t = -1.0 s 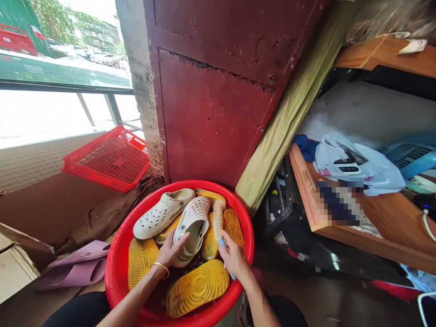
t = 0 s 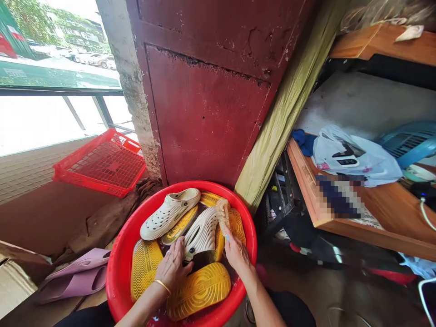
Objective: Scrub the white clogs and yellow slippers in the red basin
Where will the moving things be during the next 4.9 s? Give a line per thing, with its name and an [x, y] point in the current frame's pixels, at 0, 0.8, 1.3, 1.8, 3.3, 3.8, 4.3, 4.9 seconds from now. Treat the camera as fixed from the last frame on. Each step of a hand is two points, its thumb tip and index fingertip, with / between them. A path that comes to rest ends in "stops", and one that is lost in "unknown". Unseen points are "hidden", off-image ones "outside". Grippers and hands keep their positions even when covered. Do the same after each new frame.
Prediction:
scrub brush with blue handle: [224, 221] [212, 233] [202, 233] [194, 235] [222, 233] [216, 224] [216, 231] [215, 220]
white clog: [201, 233] [194, 242] [189, 248] [183, 239] [201, 266] stops
yellow slipper with teal insole: [199, 291] [199, 291] [199, 291] [199, 291] [166, 292] [175, 260] [181, 237] [183, 239]
right hand: [228, 243]/[225, 228] [220, 254]/[212, 239] [217, 257]/[209, 242] [209, 259]/[203, 242] [227, 259]/[222, 249] [219, 251]/[218, 232] [223, 254]/[219, 237] [219, 247]/[217, 230]

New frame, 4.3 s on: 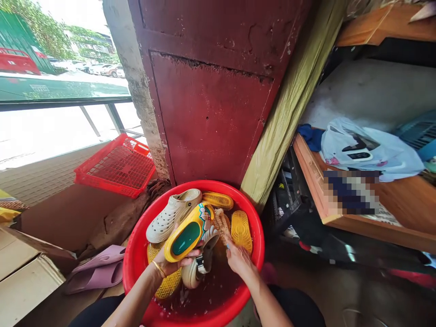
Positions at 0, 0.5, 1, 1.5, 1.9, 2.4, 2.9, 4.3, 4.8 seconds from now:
scrub brush with blue handle: [223, 228] [222, 217] [195, 233] [201, 226] [222, 214] [225, 221] [199, 229] [215, 207] [183, 246]
yellow slipper with teal insole: [189, 233] [191, 235] [192, 241] [194, 247] [198, 243] [202, 228] [204, 221] [198, 229] [199, 230]
left hand: [183, 232]/[196, 233] [197, 241]/[194, 230] unknown
right hand: [230, 251]/[226, 234] [226, 243]/[224, 227] [213, 255]/[205, 240] [220, 249]/[214, 235] [233, 242]/[229, 226] [232, 243]/[227, 233] [221, 256]/[212, 238] [225, 236]/[221, 220] [210, 262]/[201, 245]

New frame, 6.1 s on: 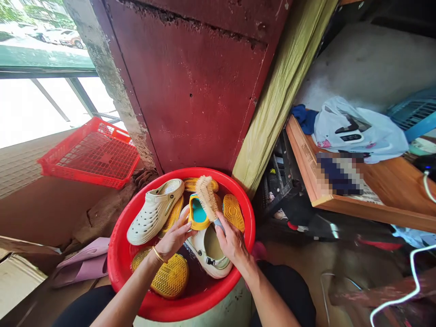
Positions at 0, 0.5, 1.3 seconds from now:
scrub brush with blue handle: [208, 202] [187, 215] [203, 205]
left hand: [194, 224]/[194, 207] [163, 287]/[178, 254] unknown
right hand: [219, 228]/[216, 210] [211, 243]/[204, 225] [217, 231]/[213, 215]

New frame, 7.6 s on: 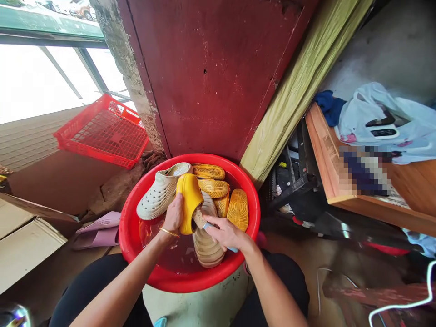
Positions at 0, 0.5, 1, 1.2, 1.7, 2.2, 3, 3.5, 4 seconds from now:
scrub brush with blue handle: [206, 225] [204, 219] [204, 231] [220, 223] [221, 219] [222, 218] [208, 205] [212, 212] [207, 210]
white clog: [159, 192] [159, 192] [159, 192] [159, 192] [159, 192] [159, 192] [159, 192] [169, 187] [165, 191]
plain yellow slipper: [189, 201] [193, 202] [193, 195] [194, 191] [192, 197] [186, 195] [222, 207] stops
right hand: [207, 231]/[200, 219] [204, 227]/[199, 214] [222, 249]/[213, 236] [234, 241]/[227, 229] [232, 235]/[228, 222] [234, 234]/[228, 222] [214, 225]/[212, 212] [217, 226]/[214, 214] [216, 229]/[214, 217]

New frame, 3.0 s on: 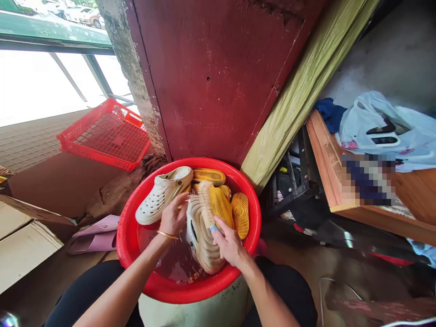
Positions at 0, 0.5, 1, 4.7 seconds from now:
scrub brush with blue handle: [208, 210] [212, 217] [207, 216] [199, 228]
left hand: [188, 203]/[189, 196] [169, 216]/[156, 197] [169, 219]/[160, 207] unknown
right hand: [214, 231]/[213, 218] [217, 232]/[214, 220] [216, 236]/[214, 223] [215, 254]/[204, 239]

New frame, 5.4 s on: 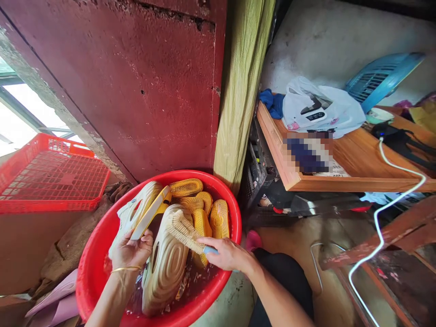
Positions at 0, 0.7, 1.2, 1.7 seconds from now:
scrub brush with blue handle: [187, 234] [184, 249] [187, 254] [187, 246]
yellow slipper with white trim and blue insole: [151, 213] [149, 227] [150, 257] [132, 261]
left hand: [138, 231]/[138, 223] [126, 258]/[133, 241] [135, 280]/[146, 282] [125, 275]/[128, 270]
right hand: [211, 258]/[197, 241] [201, 264]/[191, 248] [203, 267]/[196, 252] [207, 266]/[199, 248]

